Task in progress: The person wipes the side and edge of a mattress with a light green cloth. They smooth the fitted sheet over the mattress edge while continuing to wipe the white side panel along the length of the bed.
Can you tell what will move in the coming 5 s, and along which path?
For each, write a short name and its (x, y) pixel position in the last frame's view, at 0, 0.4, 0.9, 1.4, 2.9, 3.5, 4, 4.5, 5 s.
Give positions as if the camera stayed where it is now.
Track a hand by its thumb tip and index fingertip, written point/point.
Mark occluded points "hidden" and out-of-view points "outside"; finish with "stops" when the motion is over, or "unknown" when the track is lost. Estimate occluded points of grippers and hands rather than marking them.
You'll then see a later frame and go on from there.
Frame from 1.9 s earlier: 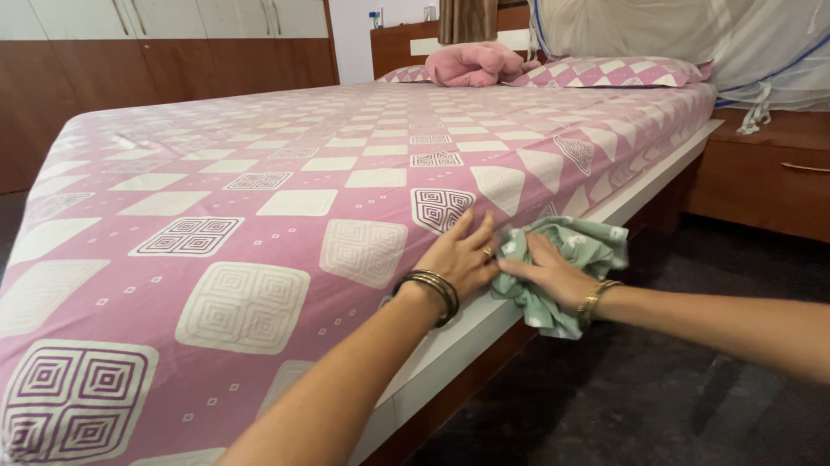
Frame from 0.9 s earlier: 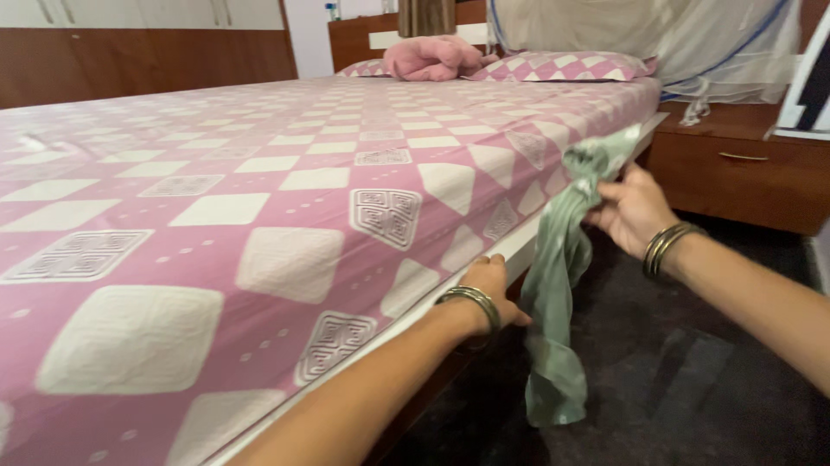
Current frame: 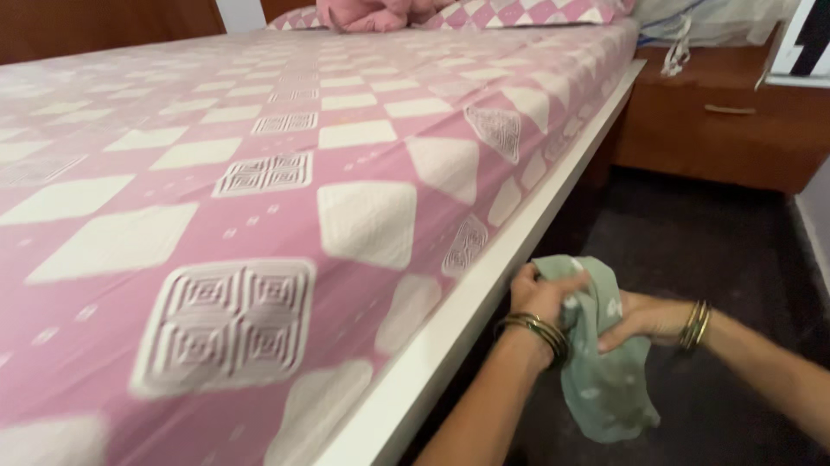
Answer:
light green cloth with white spots: (600, 347) (602, 232) (468, 255) (490, 318) (481, 327) (524, 294) (598, 245) (402, 434) (462, 329)
left hand: (577, 286)/(566, 272) (562, 208)/(559, 186) (373, 331)/(418, 242) (380, 333)/(414, 246) (368, 330)/(413, 242) (403, 292)/(426, 218) (386, 288)/(410, 232) (372, 316)/(399, 261) (305, 393)/(347, 335)
right hand: (601, 339)/(574, 296) (613, 220)/(592, 190) (466, 276)/(486, 218) (479, 292)/(442, 285) (473, 295)/(441, 283) (500, 294)/(462, 269) (563, 207)/(566, 199) (387, 425)/(396, 413) (465, 304)/(468, 282)

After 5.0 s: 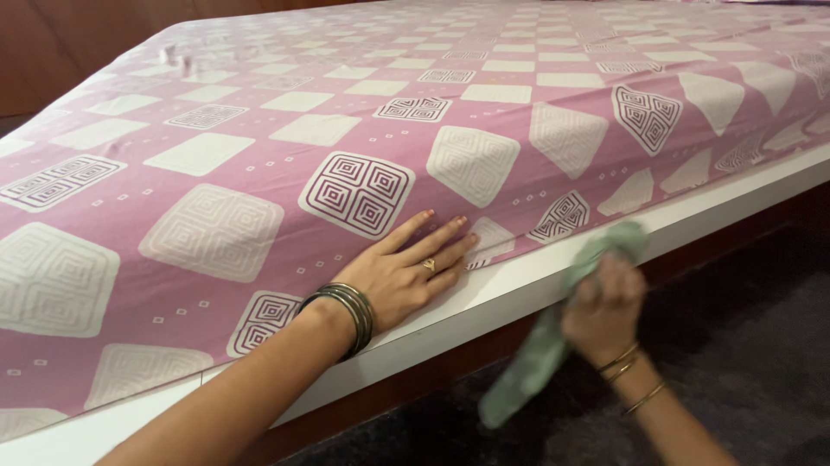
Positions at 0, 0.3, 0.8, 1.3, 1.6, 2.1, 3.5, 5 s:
light green cloth with white spots: (568, 308) (649, 266) (681, 273) (555, 355) (451, 385) (397, 425) (651, 340) (502, 368)
left hand: (425, 291)/(464, 264) (436, 291)/(469, 267) (429, 294)/(443, 276) (433, 300)/(445, 284) (436, 300)/(449, 283) (432, 299)/(446, 282) (472, 278)/(496, 268) (487, 278)/(508, 265)
right hand: (579, 288)/(586, 266) (629, 278)/(651, 235) (698, 247)/(735, 197) (567, 322)/(561, 320) (507, 327)/(482, 318) (446, 344)/(404, 338) (652, 313)/(646, 317) (486, 360)/(516, 334)

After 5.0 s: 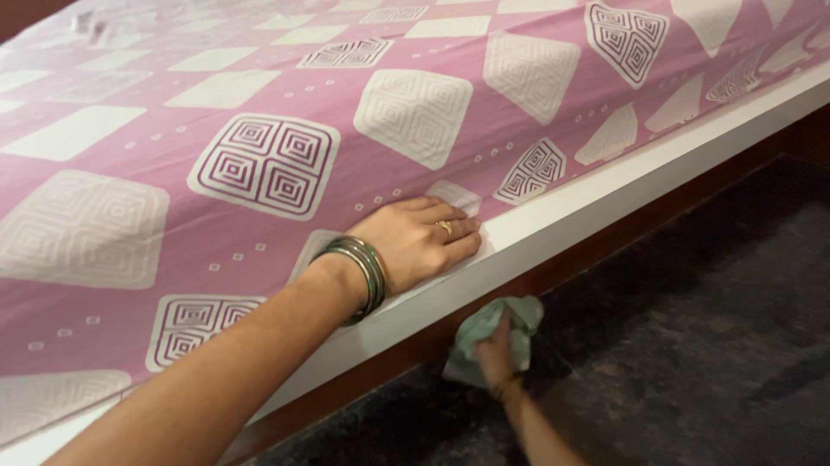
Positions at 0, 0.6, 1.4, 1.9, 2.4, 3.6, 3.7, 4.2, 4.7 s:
light green cloth with white spots: (493, 337) (531, 311) (550, 331) (555, 320) (568, 358) (571, 314) (572, 311) (596, 292) (777, 134)
left hand: (449, 251)/(472, 233) (444, 255)/(469, 235) (610, 220)/(648, 199) (639, 181)/(675, 162) (664, 224)/(679, 153) (664, 189)/(645, 179) (665, 193)/(648, 180) (622, 195)/(653, 174) (651, 135)/(650, 130)
right hand: (475, 331)/(504, 300) (532, 260)/(553, 233) (567, 257)/(583, 231) (552, 253)/(569, 224) (535, 265)/(540, 242) (538, 267)/(535, 229) (545, 264)/(542, 224) (635, 224)/(636, 171) (734, 135)/(697, 80)

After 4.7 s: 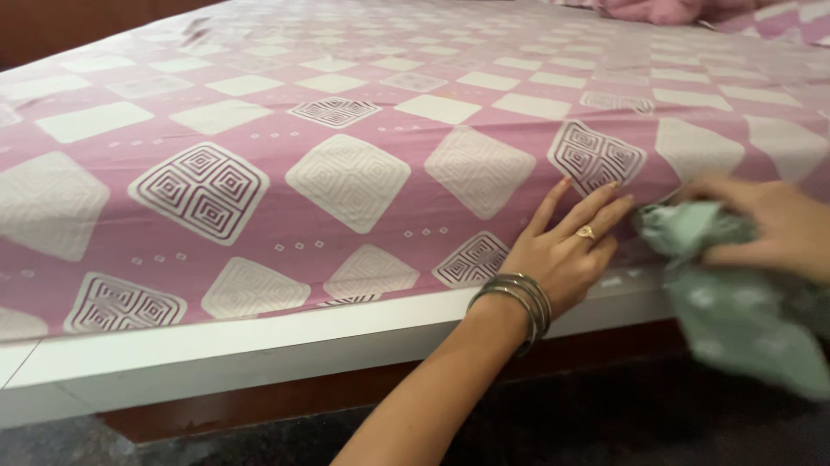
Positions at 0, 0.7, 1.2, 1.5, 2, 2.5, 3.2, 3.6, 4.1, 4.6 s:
light green cloth with white spots: (729, 291) (774, 263) (804, 304) (765, 300) outside outside outside outside (727, 312) outside
left hand: (593, 258)/(596, 253) (605, 276)/(627, 262) (619, 278)/(637, 272) (724, 308)/(727, 265) (800, 309)/(754, 247) (786, 233)/(790, 213) (783, 238)/(783, 223) (761, 270)/(753, 261) (621, 352)/(667, 262) (622, 350)/(661, 256)
right hand: (686, 280)/(670, 217) (765, 300)/(749, 262) outside/(823, 248) (801, 314)/(768, 269) outside outside outside outside (732, 327)/(729, 281) outside

